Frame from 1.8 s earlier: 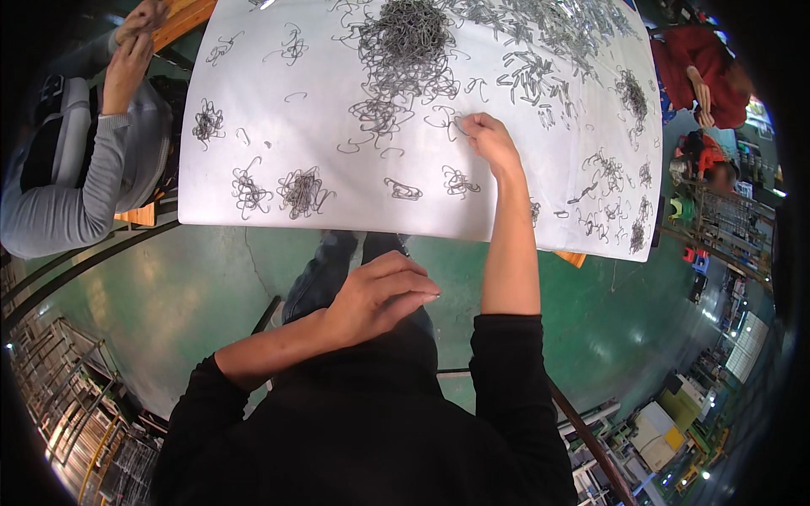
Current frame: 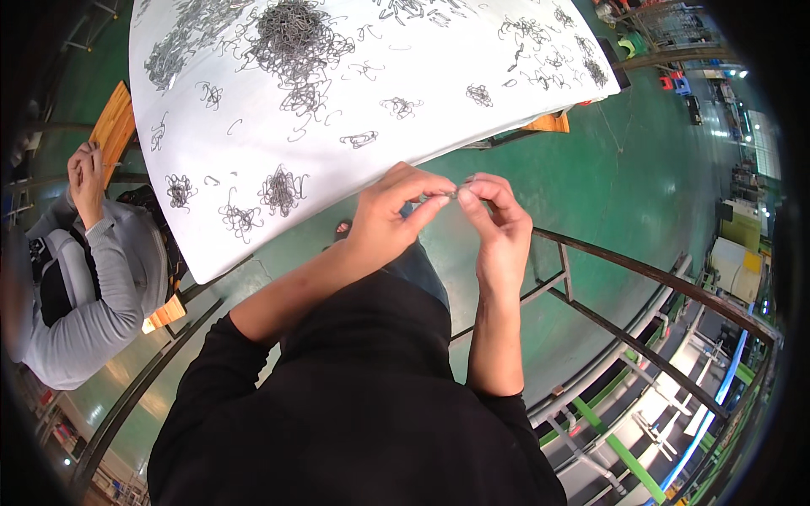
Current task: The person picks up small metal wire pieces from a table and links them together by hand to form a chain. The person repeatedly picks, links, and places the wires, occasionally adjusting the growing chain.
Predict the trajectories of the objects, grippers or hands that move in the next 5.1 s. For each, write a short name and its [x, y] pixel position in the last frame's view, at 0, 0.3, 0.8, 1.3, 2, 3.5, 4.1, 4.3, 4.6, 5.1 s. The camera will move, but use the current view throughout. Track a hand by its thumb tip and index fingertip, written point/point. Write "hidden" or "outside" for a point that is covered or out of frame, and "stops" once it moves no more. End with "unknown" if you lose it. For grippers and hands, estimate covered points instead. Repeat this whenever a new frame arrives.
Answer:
long metal wire chain: [448, 196] [457, 180] [477, 157] [491, 184] [472, 186] [380, 160] stops
curved wire hook: hidden hidden hidden hidden hidden [366, 32] [370, 31] [391, 44] [398, 44] [398, 44]
curved wire hook: [461, 190] [492, 199] [500, 194] [493, 182] hidden hidden hidden hidden hidden hidden
oblong metal link: hidden hidden [380, 16] [506, 153] [476, 181] hidden hidden hidden hidden hidden
left hand: [441, 199]/[448, 184] [415, 84]/[415, 72] [380, 19]/[377, 18] [501, 156]/[500, 152] [461, 187]/[465, 179] [438, 193]/[436, 179] [440, 193]/[438, 181] [444, 192]/[442, 180] [447, 195]/[447, 182] [447, 190]/[446, 175]
right hand: [462, 195]/[466, 191] [487, 201]/[494, 199] [497, 196]/[503, 190] [487, 187]/[494, 184] [464, 196]/[471, 189] [370, 36]/[383, 33] [381, 37]/[384, 34] [398, 64]/[398, 62] [370, 81]/[371, 78] [365, 61]/[369, 56]

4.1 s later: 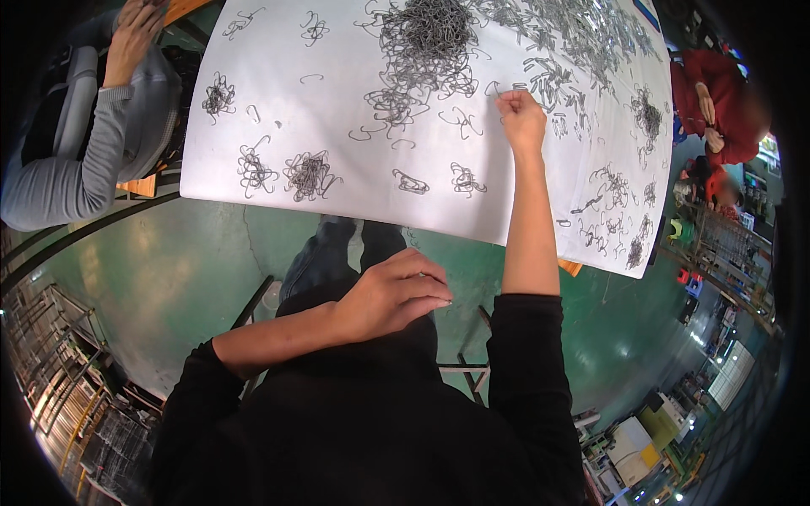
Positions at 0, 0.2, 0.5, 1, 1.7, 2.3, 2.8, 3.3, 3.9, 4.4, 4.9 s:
long metal wire chain: [413, 240] [414, 242] [414, 243] [415, 239] [410, 236] [419, 235] [457, 282] [474, 289] [486, 285] [488, 290] [464, 285]
curved wire hook: [497, 92] [503, 122] [508, 127] stops
curved wire hook: hidden [494, 90] [494, 90] [494, 90] [494, 90] [484, 82] [504, 201] [495, 303] [498, 328] [499, 322] [472, 300]
oblong metal link: hidden hidden hidden hidden hidden hidden hidden hidden hidden [521, 75] [492, 254]
left hand: [440, 305]/[446, 298] [443, 307]/[449, 300] [443, 309]/[452, 302] [446, 306]/[456, 298] [445, 300]/[454, 292] [446, 297]/[453, 291] [449, 282]/[455, 279] [465, 287]/[480, 282] [522, 100]/[516, 92] [502, 81]/[511, 74] [484, 259]/[492, 248]
right hand: [500, 101]/[503, 99] [492, 137]/[493, 134] [458, 134]/[461, 131] [468, 110]/[475, 109] [471, 125]/[476, 124] [482, 87]/[490, 93] [504, 207]/[509, 203] [486, 303]/[513, 307] [483, 326]/[502, 344] [482, 321]/[500, 337] [462, 296]/[478, 310]

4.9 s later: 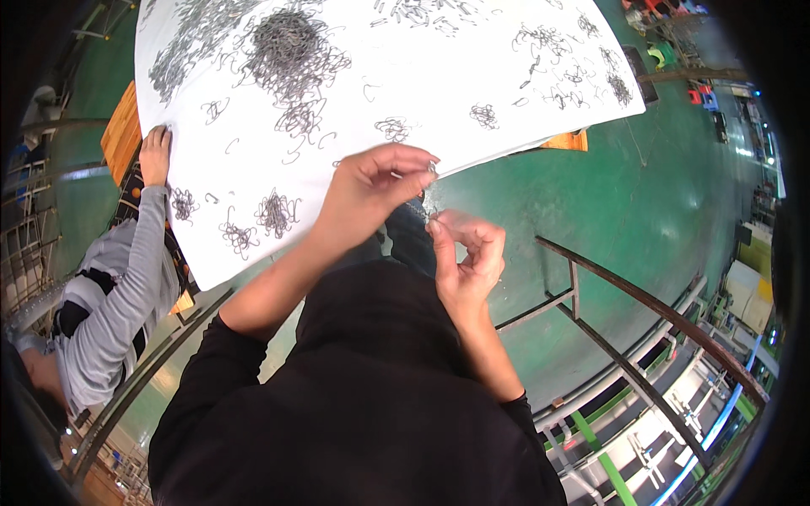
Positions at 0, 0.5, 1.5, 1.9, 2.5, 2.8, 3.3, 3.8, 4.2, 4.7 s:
long metal wire chain: [428, 213] [405, 219] [411, 222] [407, 214] [428, 202] [438, 196] [445, 199] [430, 220] [412, 211] [414, 225]
curved wire hook: [399, 63] [399, 63] [399, 63] [399, 63] [399, 63] [399, 63] [399, 63] [399, 63] [399, 63] [390, 49]
curved wire hook: hidden hidden [369, 86] [434, 195] [463, 214] [465, 220] [459, 218] [432, 218] hidden hidden
oblong metal link: [432, 168] [408, 213] hidden hidden hidden hidden hidden hidden hidden hidden
oblong metal link: hidden hidden hidden hidden hidden [379, 26] [385, 65] [437, 197] [414, 211] hidden
left hand: [426, 177]/[429, 163] [397, 220]/[403, 206] [403, 230]/[404, 219] [405, 220]/[406, 202] [403, 142]/[401, 122] [380, 33]/[377, 28] [381, 63]/[384, 63] [424, 206]/[428, 196] [403, 220]/[407, 207] [407, 237]/[408, 223]
right hand: [437, 224]/[456, 226] [410, 224]/[428, 221] [368, 94]/[369, 97] [436, 198]/[460, 178] [465, 221]/[497, 228] [470, 229]/[497, 232] [462, 222]/[486, 228] [437, 222]/[462, 229] [428, 194]/[444, 184] [389, 48]/[400, 48]

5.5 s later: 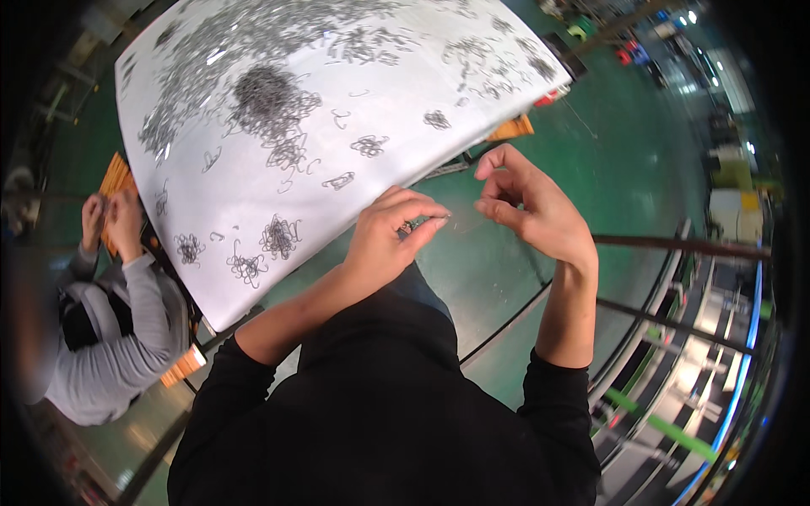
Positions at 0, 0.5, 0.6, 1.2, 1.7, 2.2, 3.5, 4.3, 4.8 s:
long metal wire chain: [410, 228] [525, 276] [524, 301] [594, 355] [618, 373] [642, 406] [611, 470] [623, 463] [611, 476]
curved wire hook: [471, 209] [543, 284] [556, 306] [609, 364] [631, 387] [648, 412] hidden outside outside
left hand: [440, 226]/[443, 216] [517, 278]/[525, 272] [534, 292]/[543, 289] [590, 352]/[595, 349] [616, 376]/[618, 370] [638, 403]/[643, 398] [521, 240]/[526, 237] [521, 252]/[525, 249] [526, 255]/[529, 253]
right hand: [483, 205]/[485, 178] [552, 281]/[571, 265] [567, 294]/[585, 279] [614, 365]/[626, 358] [638, 384]/[648, 386] [646, 412]/[645, 413] unknown

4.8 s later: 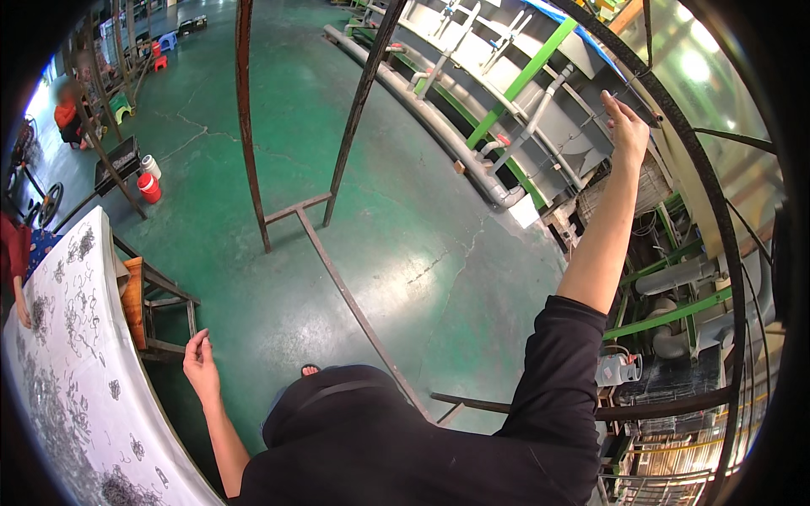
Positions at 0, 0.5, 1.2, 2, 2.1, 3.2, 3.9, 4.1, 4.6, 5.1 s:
long metal wire chain: [538, 202] [534, 198] [522, 171] [525, 202] [524, 203] [523, 190] [501, 200] [495, 195] [491, 200] [492, 205]
left hand: [204, 339]/[205, 330] [208, 340]/[209, 331] [209, 349]/[209, 339] [212, 355]/[214, 347] [212, 355]/[213, 347] [215, 355]/[217, 346] [218, 374]/[218, 366] [220, 380]/[220, 374] [226, 383]/[226, 376] [233, 384]/[234, 378]
right hand: [603, 92]/[607, 99] [571, 128]/[579, 132] [552, 129]/[556, 135] [524, 189]/[532, 191] [524, 188]/[532, 191] [489, 208]/[493, 207] [456, 223]/[460, 223] [453, 215]/[456, 217] [455, 215]/[457, 215] [458, 222]/[459, 219]

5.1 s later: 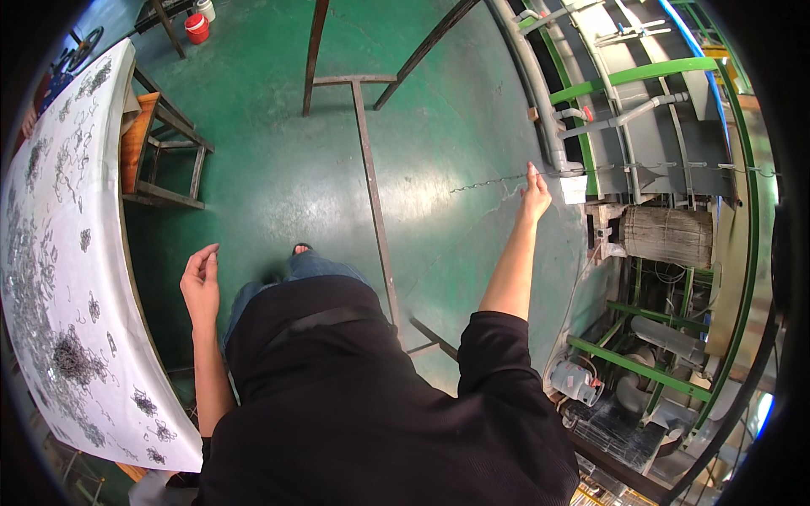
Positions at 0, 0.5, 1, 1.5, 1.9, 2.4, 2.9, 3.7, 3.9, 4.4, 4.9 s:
long metal wire chain: [570, 170] [567, 170] [568, 178] [564, 181] [570, 182] [620, 171] hidden hidden hidden hidden hidden
short metal wire chain: hidden hidden hidden hidden [461, 193] [467, 200] [360, 218] [50, 237] [31, 213] hidden [26, 186]
left hand: [212, 255]/[215, 247] [213, 251]/[217, 243] [211, 252]/[213, 244] [212, 251]/[215, 243] [212, 248]/[215, 240] [218, 244]/[220, 235] [202, 264]/[206, 256] [69, 270]/[61, 265] [65, 248]/[52, 249] [65, 291]/[55, 294] [75, 262]/[65, 253]
right hand: [530, 167]/[530, 165] [528, 169]/[534, 166] [482, 188]/[493, 190] [487, 189]/[488, 191] [483, 193]/[485, 198] [489, 204]/[491, 209] [386, 200]/[391, 202] [36, 204]/[37, 197] [26, 194]/[25, 189] unknown

